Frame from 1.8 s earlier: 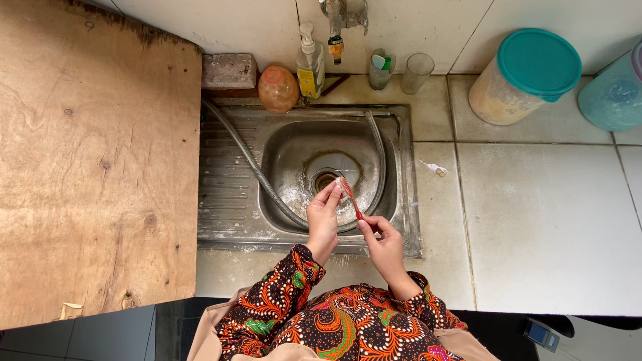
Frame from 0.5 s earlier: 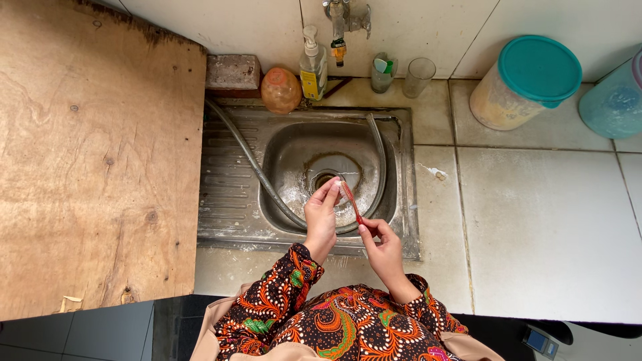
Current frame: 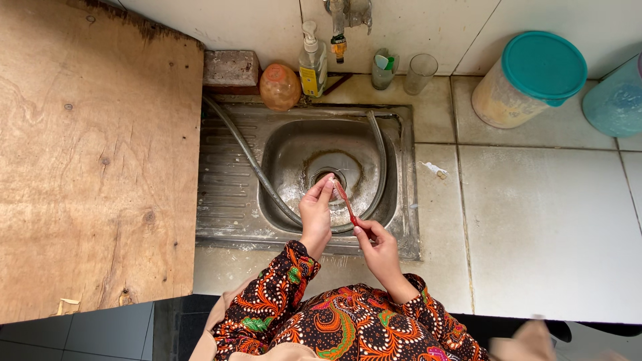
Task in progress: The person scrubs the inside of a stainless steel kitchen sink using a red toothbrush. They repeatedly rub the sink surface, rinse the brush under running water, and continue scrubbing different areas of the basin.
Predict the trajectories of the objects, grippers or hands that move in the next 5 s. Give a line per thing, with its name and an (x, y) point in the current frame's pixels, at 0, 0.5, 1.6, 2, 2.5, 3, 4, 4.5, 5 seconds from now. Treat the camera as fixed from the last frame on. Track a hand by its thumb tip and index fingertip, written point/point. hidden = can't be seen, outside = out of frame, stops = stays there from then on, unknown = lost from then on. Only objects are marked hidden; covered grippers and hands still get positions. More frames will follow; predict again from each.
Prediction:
red toothbrush: (350, 212) (357, 207) (355, 207) (358, 204) (355, 207) (358, 203) (360, 202) (361, 202) (355, 204)
right hand: (357, 229)/(355, 221) (360, 224)/(359, 216) (360, 223)/(359, 216) (361, 218)/(360, 211) (359, 223)/(357, 215) (360, 219)/(360, 212) (365, 218)/(364, 210) (365, 216)/(366, 209) (361, 217)/(360, 210)

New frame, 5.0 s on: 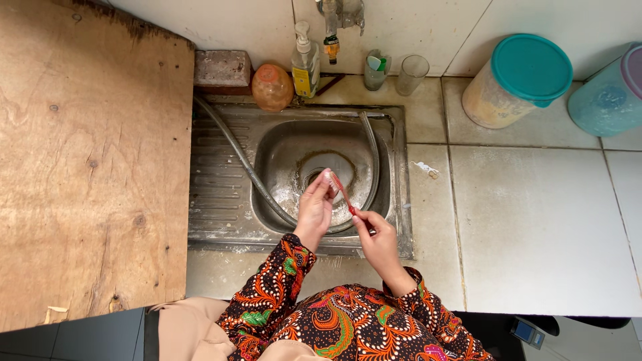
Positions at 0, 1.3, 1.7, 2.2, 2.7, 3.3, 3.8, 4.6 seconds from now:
small metal ring: (328, 173) (333, 176) (327, 173) (331, 172) (328, 177) (330, 185) stops
left hand: (327, 182)/(330, 174) (331, 180)/(333, 176) (327, 178)/(330, 170) (328, 177)/(332, 172) (322, 178)/(329, 174) (328, 182)/(333, 184) (328, 187)/(334, 186) (332, 192)/(336, 191)
right hand: (355, 219)/(354, 212) (358, 213)/(356, 205) (356, 214)/(355, 206) (362, 211)/(359, 204) (360, 215)/(358, 208) (369, 211)/(369, 204) (368, 214)/(367, 205) (367, 217)/(366, 209)

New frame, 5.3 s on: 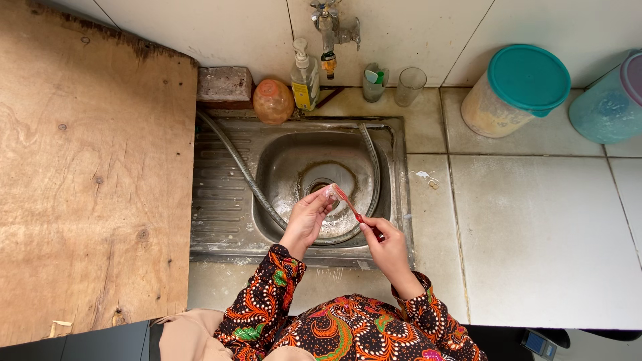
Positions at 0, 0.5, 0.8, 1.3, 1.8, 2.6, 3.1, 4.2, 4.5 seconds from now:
red toothbrush: (356, 214) (351, 217) (353, 215) (349, 214) (347, 208) (343, 215) (355, 208) (454, 200) (453, 198)
left hand: (325, 192)/(331, 187) (320, 189)/(323, 187) (327, 192)/(327, 188) (328, 194)/(327, 189) (325, 195)/(324, 191) (321, 194)/(321, 189) (333, 192)/(334, 191) (419, 187)/(418, 185) (419, 174)/(427, 170)
right hand: (362, 226)/(360, 218) (358, 230)/(357, 223) (360, 228)/(359, 221) (356, 225)/(356, 219) (353, 224)/(352, 217) (350, 225)/(350, 218) (361, 220)/(361, 214) (453, 216)/(454, 208) (453, 213)/(453, 206)

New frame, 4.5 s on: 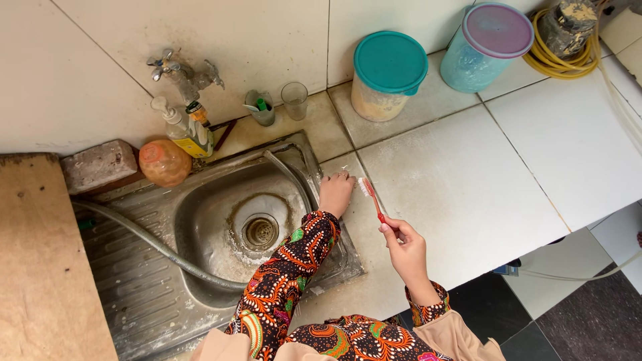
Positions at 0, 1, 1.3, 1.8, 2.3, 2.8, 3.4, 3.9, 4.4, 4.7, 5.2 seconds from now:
red toothbrush: (378, 212) (363, 215) (334, 229) (310, 248) (273, 258) (276, 265) (275, 265) (277, 264) (276, 270) (269, 271) (237, 279)
small metal ring: (353, 191) (341, 192) (311, 206) (288, 223) (246, 238) (248, 244) (244, 246) (250, 246) (245, 249) (245, 248) (209, 256)
left hand: (345, 189)/(351, 182) (335, 190)/(340, 191) (307, 208)/(312, 204) (286, 226)/(290, 219) (243, 241)/(246, 239) (246, 248)/(246, 243) (243, 248)/(245, 244) (244, 252)/(247, 249) (241, 252)/(242, 249) (245, 253)/(248, 245) (212, 260)/(208, 255)
right hand: (382, 227)/(381, 218) (368, 230)/(367, 221) (342, 242)/(340, 234) (319, 260)/(317, 252) (282, 269)/(279, 261) (286, 273)/(284, 265) (285, 273)/(282, 265) (287, 273)/(283, 265) (286, 280)/(284, 272) (279, 279)/(279, 274) (251, 287)/(247, 278)

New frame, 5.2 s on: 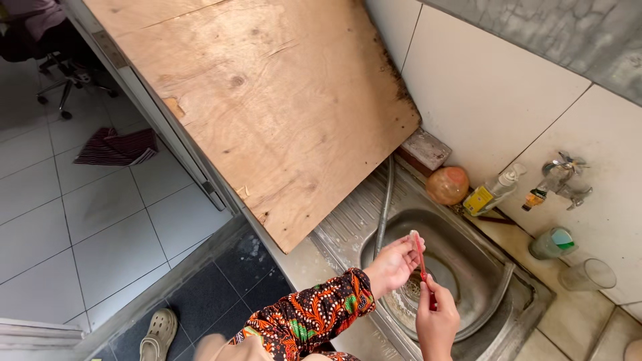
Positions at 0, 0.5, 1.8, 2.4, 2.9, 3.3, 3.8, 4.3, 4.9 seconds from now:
red toothbrush: (423, 271) (441, 286) (450, 310) (436, 300) (445, 295) (434, 306) (447, 301) stops
small metal ring: (413, 238) (435, 250) (444, 273) (430, 267) (435, 270) (432, 259) (439, 268) (443, 271) (443, 274)
left hand: (410, 241)/(412, 236) (431, 250)/(434, 249) (441, 272)/(443, 272) (430, 271)/(434, 269) (433, 270)/(437, 270) (429, 257)/(433, 256) (437, 270)/(440, 270) (442, 274)/(445, 276) (440, 275)/(444, 276)
right hand: (423, 286)/(427, 279) (439, 300)/(444, 293) (448, 321)/(452, 317) (436, 313)/(440, 310) (441, 309)/(445, 305) (431, 320)/(436, 314) (443, 315)/(450, 310) stops

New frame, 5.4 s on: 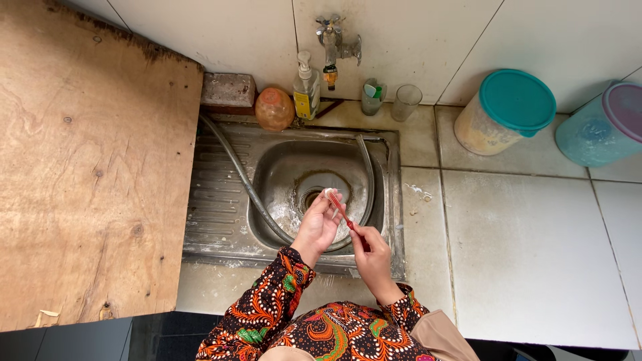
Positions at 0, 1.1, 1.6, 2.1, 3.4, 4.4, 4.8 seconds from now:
red toothbrush: (348, 222) (354, 217) (354, 216) (353, 215) (360, 214) (353, 216) (349, 220)
small metal ring: (329, 194) (335, 196) (331, 193) (333, 191) (340, 182) (329, 194) (324, 194)
left hand: (327, 196)/(330, 190) (332, 201)/(336, 196) (328, 192)/(334, 191) (330, 196)/(335, 189) (337, 185)/(338, 179) (326, 197)/(328, 193) (325, 197)/(327, 194)
right hand: (353, 229)/(353, 224) (357, 229)/(359, 224) (360, 225)/(362, 218) (357, 226)/(359, 221) (362, 224)/(364, 217) (355, 229)/(357, 223) (355, 229)/(357, 225)

